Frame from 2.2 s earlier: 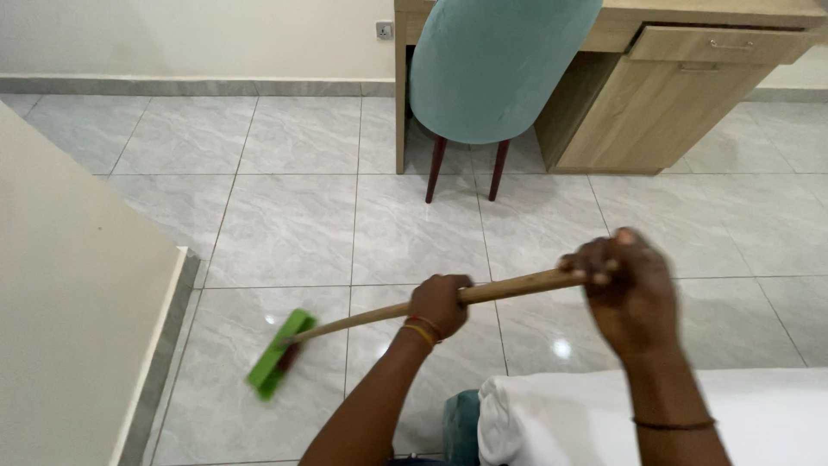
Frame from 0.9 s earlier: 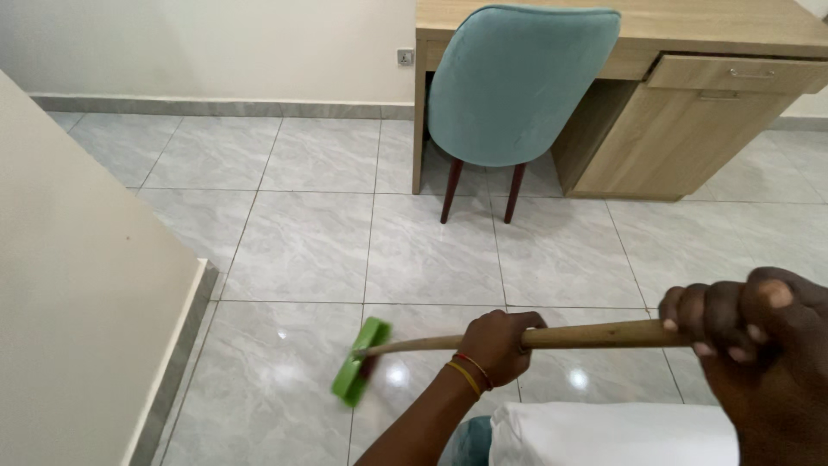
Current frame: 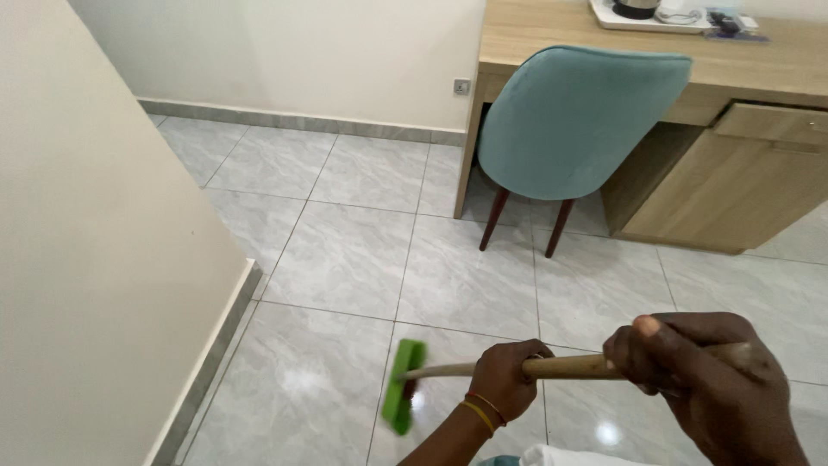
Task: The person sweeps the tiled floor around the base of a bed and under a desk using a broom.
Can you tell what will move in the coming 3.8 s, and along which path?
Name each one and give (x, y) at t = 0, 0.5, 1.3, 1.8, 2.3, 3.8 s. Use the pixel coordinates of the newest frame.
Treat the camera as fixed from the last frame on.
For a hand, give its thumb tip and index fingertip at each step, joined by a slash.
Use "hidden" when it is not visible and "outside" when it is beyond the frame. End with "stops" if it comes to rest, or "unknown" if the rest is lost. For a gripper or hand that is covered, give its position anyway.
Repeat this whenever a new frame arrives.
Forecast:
green broom with wooden handle: (459, 370) (482, 348) (469, 362) (365, 284) (381, 287) (408, 317)
left hand: (528, 369)/(542, 363) (562, 359)/(572, 356) (554, 363)/(565, 356) (422, 288)/(432, 286) (427, 301)/(432, 293) (470, 318)/(480, 311)
right hand: (642, 320)/(652, 369) (756, 313)/(745, 375) (746, 267)/(754, 332) (513, 238)/(513, 276) (507, 256)/(509, 289) (599, 265)/(600, 284)

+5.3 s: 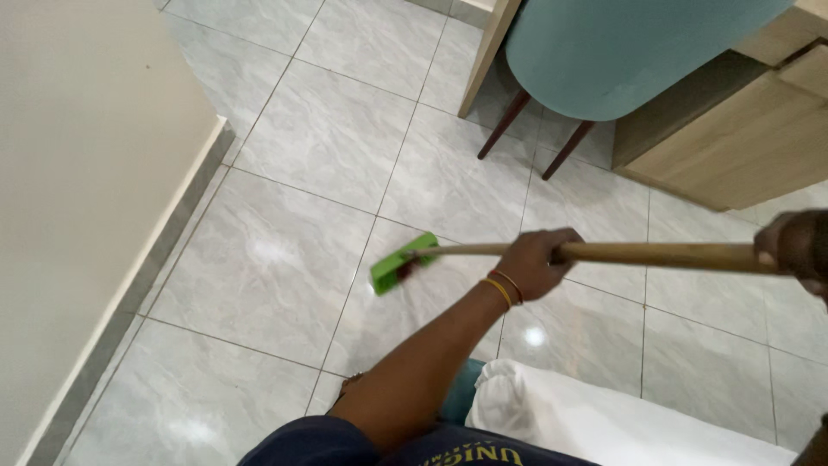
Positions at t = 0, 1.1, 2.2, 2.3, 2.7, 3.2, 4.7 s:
green broom with wooden handle: (486, 249) (415, 188) (397, 197) (395, 199) (510, 298) (416, 203) (375, 201)
left hand: (568, 258)/(576, 249) (478, 208)/(485, 200) (446, 224)/(458, 210) (446, 223)/(456, 210) (585, 299)/(593, 299) (485, 220)/(494, 213) (433, 231)/(427, 220)
right hand: (819, 228)/(805, 269) (565, 201)/(558, 242) (499, 211)/(491, 249) (530, 218)/(522, 262) outside/(825, 344) (574, 225)/(555, 249) (458, 228)/(451, 260)

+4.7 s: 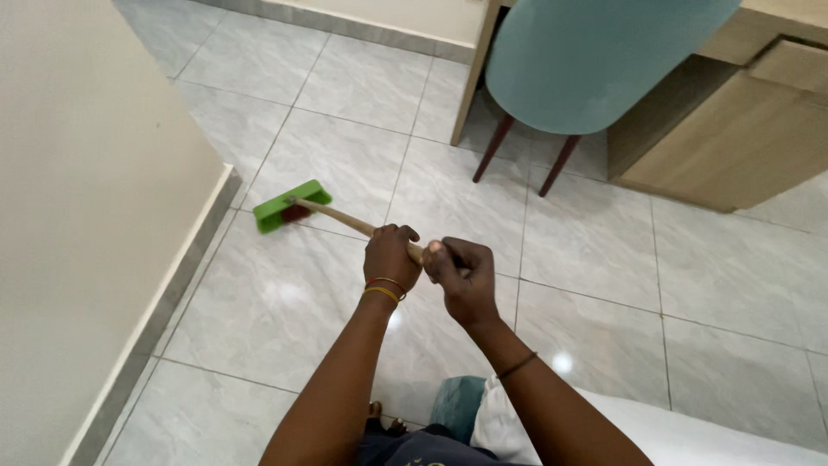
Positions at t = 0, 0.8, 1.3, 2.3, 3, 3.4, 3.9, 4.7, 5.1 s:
green broom with wooden handle: (360, 225) (452, 246) (359, 206) (431, 224) (443, 227) (450, 270) (397, 208) (486, 290) (409, 196)
left hand: (421, 251)/(415, 241) (525, 265)/(535, 255) (370, 412)/(390, 399) (529, 264)/(507, 184) (504, 251)/(504, 242) (512, 285)/(521, 280) (450, 248)/(447, 242) (553, 314)/(561, 316) (471, 223)/(478, 217)
right hand: (432, 240)/(430, 271) outside/(790, 344) (400, 248)/(400, 257) (779, 168)/(698, 224) (623, 222)/(607, 249) (738, 289)/(734, 347) (448, 236)/(441, 241) (747, 302)/(742, 341) (521, 201)/(512, 239)

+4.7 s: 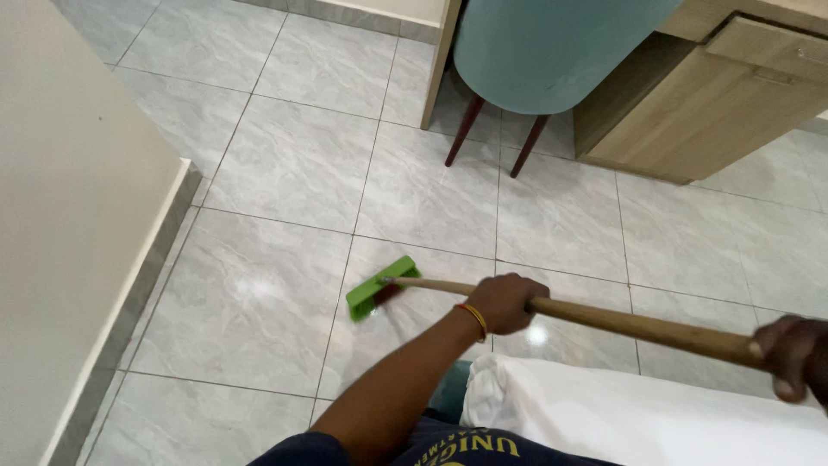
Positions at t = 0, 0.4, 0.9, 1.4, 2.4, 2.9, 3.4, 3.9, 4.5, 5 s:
green broom with wooden handle: (458, 287) (374, 191) (456, 254) (458, 297) (437, 287) (382, 275) (365, 303) (442, 285) (269, 283) (451, 261)
left hand: (526, 305)/(534, 307) (441, 215)/(448, 209) (552, 265)/(554, 235) (568, 299)/(562, 285) (524, 284)/(525, 281) (486, 272)/(476, 269) (450, 297)/(456, 292) (525, 286)/(530, 282) (339, 288)/(346, 287) (529, 273)/(541, 265)
right hand: (720, 301)/(713, 339) (492, 197)/(483, 237) (676, 217)/(650, 255) outside/(787, 304) (664, 238)/(635, 299) (683, 200)/(663, 258) (648, 224)/(643, 287) (648, 240)/(640, 281) (450, 252)/(458, 284) (630, 237)/(622, 275)

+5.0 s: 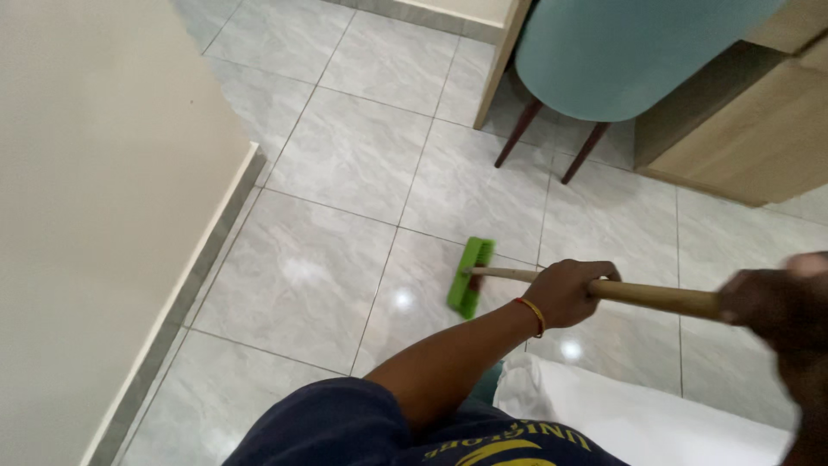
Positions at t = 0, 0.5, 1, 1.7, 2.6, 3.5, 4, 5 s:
green broom with wooden handle: (520, 274) (488, 221) (379, 233) (552, 224) (443, 217) (478, 197) (484, 201) (409, 196)
left hand: (598, 294)/(612, 288) (556, 238)/(569, 236) (428, 252)/(433, 253) (604, 270)/(615, 274) (489, 245)/(497, 244) (523, 229)/(535, 227) (524, 239)/(535, 240) (448, 230)/(455, 229)
right hand: (744, 274)/(729, 314) outside/(805, 263) (576, 204)/(572, 235) outside (721, 167)/(716, 214) outside/(809, 204) (776, 170)/(755, 225) (636, 215)/(626, 241)

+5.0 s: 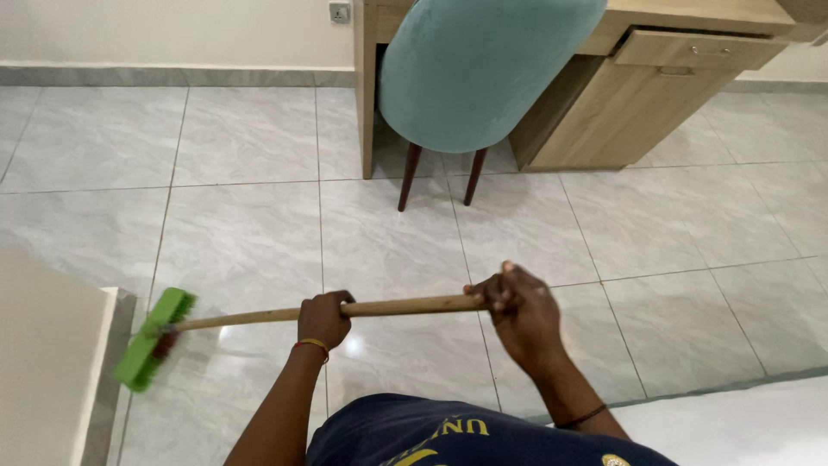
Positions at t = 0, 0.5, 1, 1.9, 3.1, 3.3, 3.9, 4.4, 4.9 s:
green broom with wooden handle: (279, 315) (312, 307) (297, 326) (339, 326) (382, 288) (325, 274) (310, 316) (493, 280) (317, 309)
left hand: (344, 312)/(351, 307) (371, 302)/(381, 298) (361, 311)/(368, 308) (413, 303)/(414, 301) (451, 281)/(457, 277) (400, 272)/(401, 262) (385, 303)/(385, 305) (504, 283)/(505, 282) (397, 285)/(397, 279)
right hand: (510, 264)/(511, 297) (532, 241)/(537, 283) (519, 234)/(520, 265) (569, 205)/(574, 251) (648, 238)/(635, 307) (623, 219)/(609, 264) (518, 235)/(524, 274) (551, 235)/(562, 299) (570, 183)/(572, 227)

